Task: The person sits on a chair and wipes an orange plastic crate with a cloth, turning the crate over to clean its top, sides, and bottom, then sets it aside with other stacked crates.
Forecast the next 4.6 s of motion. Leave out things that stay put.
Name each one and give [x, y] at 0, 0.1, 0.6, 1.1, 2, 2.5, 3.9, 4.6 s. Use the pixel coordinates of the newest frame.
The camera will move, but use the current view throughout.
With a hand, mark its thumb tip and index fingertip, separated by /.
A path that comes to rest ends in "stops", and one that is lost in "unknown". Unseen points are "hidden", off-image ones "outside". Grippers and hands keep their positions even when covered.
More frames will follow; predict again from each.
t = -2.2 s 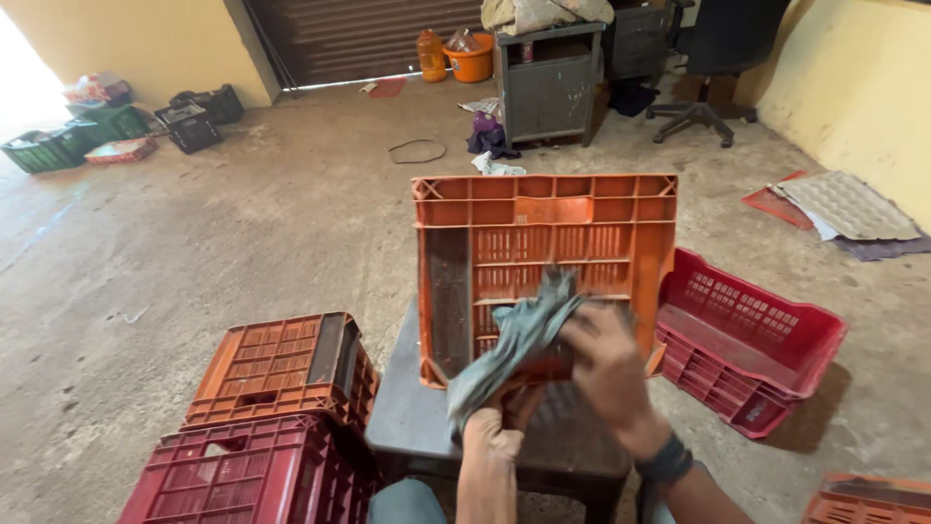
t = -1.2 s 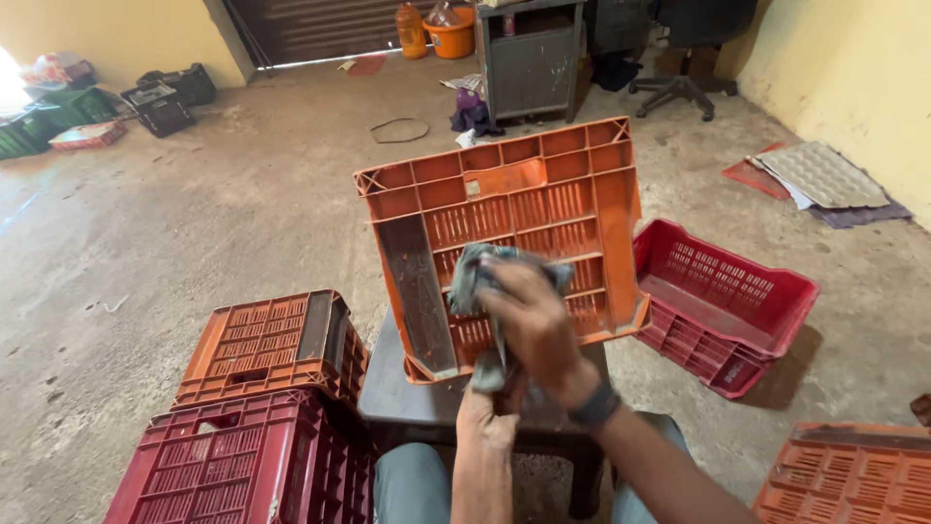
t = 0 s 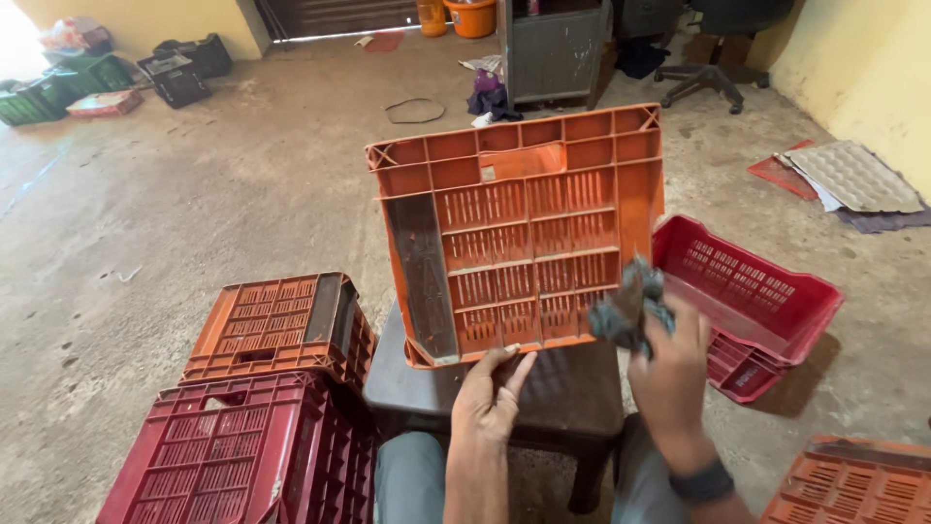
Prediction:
orange plastic crate: [521, 237] [529, 246] [526, 253] [534, 273] [528, 248] [523, 247] [530, 239] [518, 246]
blue-grey checked cloth: [633, 309] [630, 333] [625, 267] [635, 186] [582, 157] [496, 311] [563, 175] [620, 203]
left hand: [506, 353]/[503, 347] [501, 353]/[494, 342] [509, 363]/[507, 354] [520, 378]/[514, 366] [496, 332]/[516, 309] [479, 330]/[524, 300] [514, 324]/[524, 319] [505, 332]/[520, 330]
right hand: [647, 342]/[639, 309] [646, 364]/[638, 331] [615, 279]/[630, 257] [658, 185]/[681, 160] [589, 106]/[611, 120] [508, 348]/[494, 318] [584, 203]/[572, 173] [655, 224]/[642, 193]

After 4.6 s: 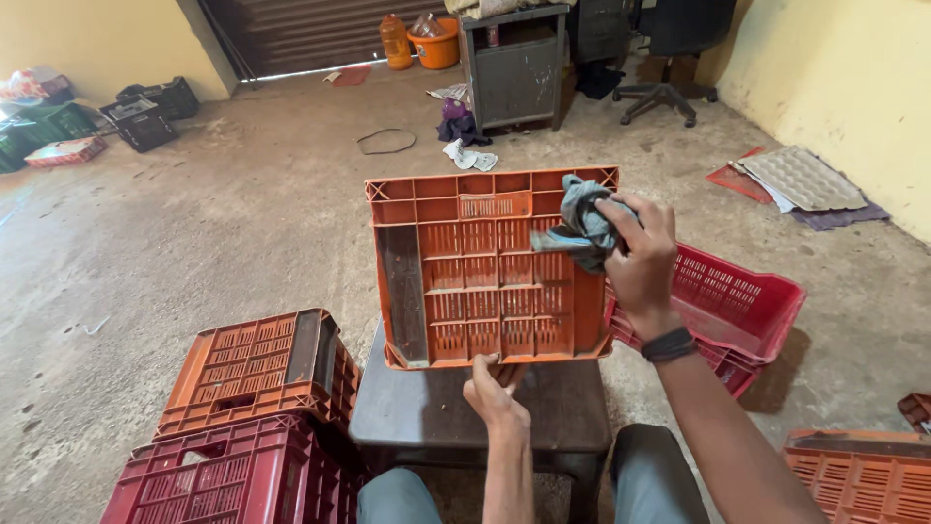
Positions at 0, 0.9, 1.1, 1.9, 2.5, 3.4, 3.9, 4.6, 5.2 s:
orange plastic crate: [492, 269] [499, 273] [498, 281] [537, 285] [544, 283] [528, 278] [517, 273] [517, 271] [527, 257]
blue-grey checked cloth: [582, 223] [571, 325] [578, 341] [443, 265] [438, 245] [458, 269] [520, 314] [563, 271] [532, 338]
left hand: [486, 354]/[500, 351] [494, 364]/[505, 359] [496, 373]/[507, 368] [519, 388]/[531, 386] [527, 384]/[540, 379] [500, 376]/[518, 370] [497, 367]/[509, 366] [494, 363]/[508, 363] [509, 351]/[515, 366]
right hand: [615, 239]/[601, 212] [596, 347]/[594, 320] [612, 360]/[606, 332] [442, 277]/[443, 250] [451, 269]/[428, 247] [485, 268]/[465, 252] [553, 310]/[537, 304] [594, 289]/[576, 267] [566, 353]/[547, 342]

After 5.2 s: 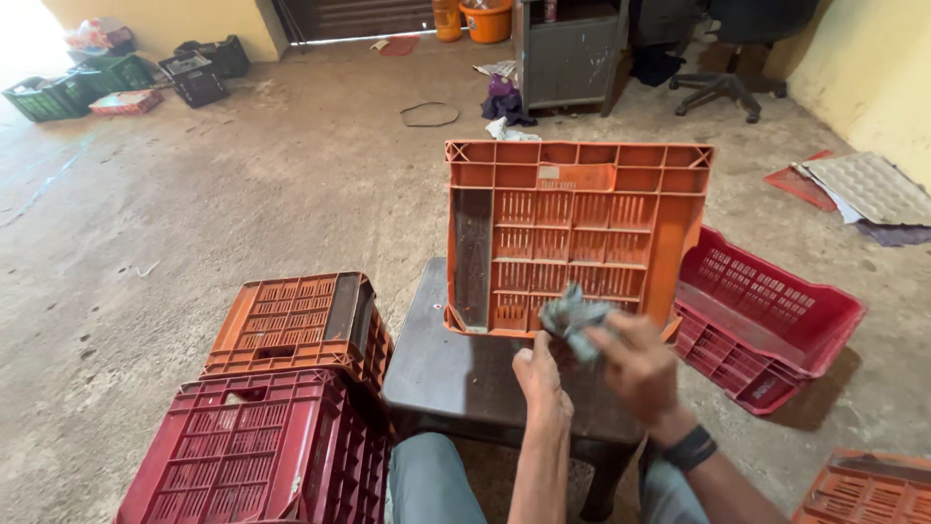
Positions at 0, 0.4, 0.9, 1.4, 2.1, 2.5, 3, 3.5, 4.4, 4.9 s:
orange plastic crate: [573, 240] [591, 261] [575, 261] [580, 261] [584, 269] [577, 253] [559, 259] [559, 262] [589, 269] [583, 269]
blue-grey checked cloth: [576, 320] [555, 243] [545, 228] [519, 335] [467, 355] [527, 287] [676, 245] [645, 314] [664, 213] [597, 361]
left hand: [544, 332]/[549, 348] [555, 359]/[568, 360] [545, 353]/[557, 353] [544, 358]/[548, 349] [549, 364]/[549, 358] [548, 348]/[553, 339] [541, 354]/[542, 363] [544, 355]/[546, 367] [568, 369]/[565, 379] [552, 374]/[552, 383]
right hand: [609, 339]/[592, 326] [577, 277]/[561, 258] [568, 227]/[558, 210] [547, 364]/[527, 356] [494, 376]/[470, 374] [559, 329]/[544, 314] [716, 257]/[712, 233] [676, 344]/[671, 326] [679, 243]/[674, 226] [593, 411]/[588, 383]

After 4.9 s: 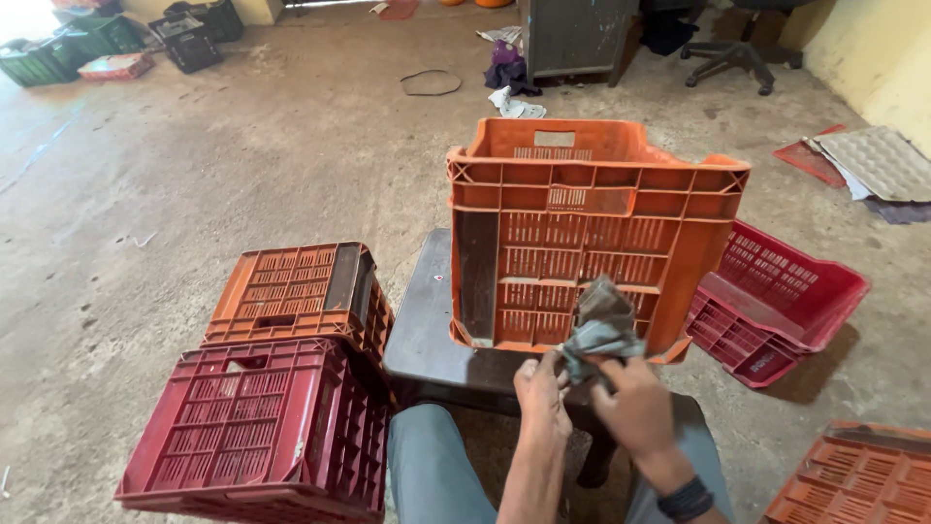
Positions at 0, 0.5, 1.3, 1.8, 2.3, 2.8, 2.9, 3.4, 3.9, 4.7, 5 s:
orange plastic crate: [588, 240] [585, 239] [596, 252] [651, 283] [637, 348] [508, 300] [519, 278] [523, 224] [561, 214] [563, 240] [566, 238]
blue-grey checked cloth: [599, 332] [550, 257] [739, 277] [671, 209] [874, 245] [740, 165] [656, 235] [646, 280] [663, 177] [664, 199] [645, 326]
left hand: [553, 345]/[553, 353] [545, 347]/[549, 344] [572, 374]/[573, 375] [590, 398]/[592, 388] [475, 394]/[480, 384] [449, 376]/[457, 365] [456, 366]/[465, 356] [489, 319]/[489, 305] [536, 309]/[527, 293] [519, 333]/[515, 321] [515, 329]/[510, 315]
right hand: [594, 381]/[590, 353] [521, 293]/[499, 286] [738, 301]/[760, 270] [662, 231]/[661, 216] [740, 137]/[745, 132] [808, 177]/[800, 185] [722, 241]/[733, 224] [655, 338]/[648, 305] [672, 186]/[697, 138] [687, 191]/[699, 163] [660, 337]/[669, 319]

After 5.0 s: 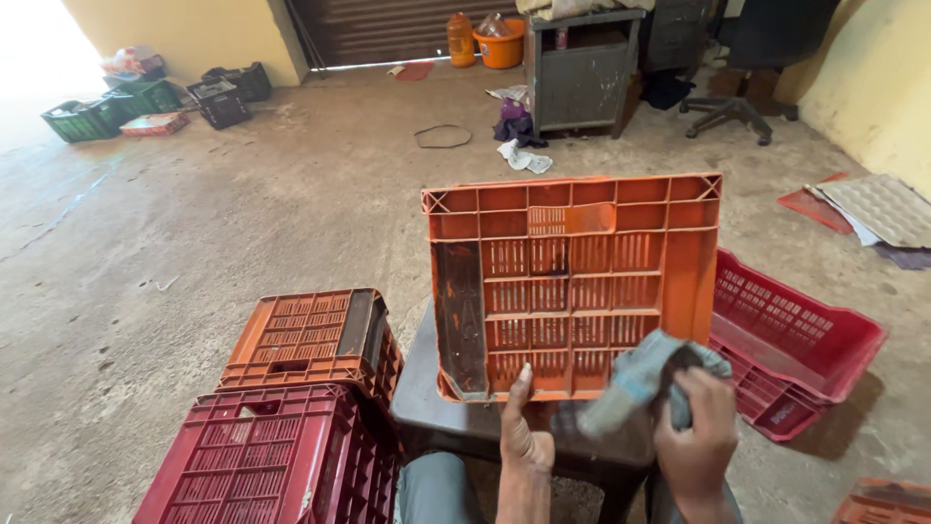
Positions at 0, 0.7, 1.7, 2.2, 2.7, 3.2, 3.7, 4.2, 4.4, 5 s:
orange plastic crate: [572, 288] [583, 268] [582, 296] [585, 269] [597, 276] [595, 286] [617, 293] [596, 289] [595, 291] [581, 289]
blue-grey checked cloth: [652, 376] [554, 206] [447, 271] [444, 282] [479, 355] [536, 381] [539, 277] [570, 313] [549, 269] [626, 261]
left hand: [524, 377]/[520, 364] [534, 360]/[533, 344] [518, 384]/[525, 365] [524, 361]/[516, 336] [519, 388]/[529, 352] [480, 408]/[516, 370] [506, 412]/[545, 375] [482, 409]/[517, 371] [484, 413]/[507, 378] [478, 420]/[518, 373]
right hand: [668, 387]/[675, 369] [553, 212]/[551, 190] [427, 287]/[417, 273] [463, 285]/[451, 269] [496, 357]/[479, 355] [536, 412]/[526, 400] [578, 300]/[582, 272] [586, 307]/[595, 294] [590, 292]/[592, 267] [652, 271]/[658, 240]

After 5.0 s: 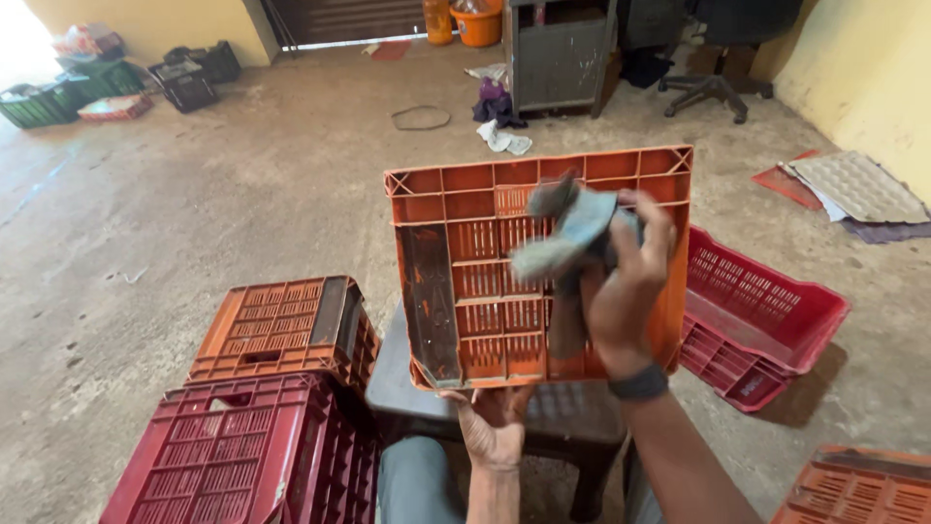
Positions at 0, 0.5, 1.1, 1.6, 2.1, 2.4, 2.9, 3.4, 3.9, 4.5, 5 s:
orange plastic crate: [541, 269] [533, 261] [527, 257] [539, 237] [532, 252] [534, 248] [543, 250] [547, 243] [546, 222] [552, 249] [557, 230]
blue-grey checked cloth: [575, 240] [553, 334] [552, 318] [613, 177] [653, 274] [626, 273] [646, 192] [570, 347] [535, 316] [473, 300] [556, 206]
left hand: [444, 398]/[484, 352] [435, 394]/[488, 357] [430, 372]/[478, 341] [468, 356]/[491, 330] [461, 373]/[485, 344] [453, 369]/[488, 336] [457, 367]/[484, 342] [448, 366]/[490, 334] [446, 338]/[494, 303] [466, 364]/[503, 329] [470, 347]/[487, 319]
right hand: [599, 250]/[603, 220] [587, 369]/[571, 345] [585, 359]/[570, 337] [654, 208]/[641, 179] [687, 277]/[687, 250] [648, 314]/[648, 288] [672, 217]/[664, 181] [541, 378]/[530, 359] [533, 335]/[525, 308] [463, 330]/[456, 306] [599, 206]/[598, 201]

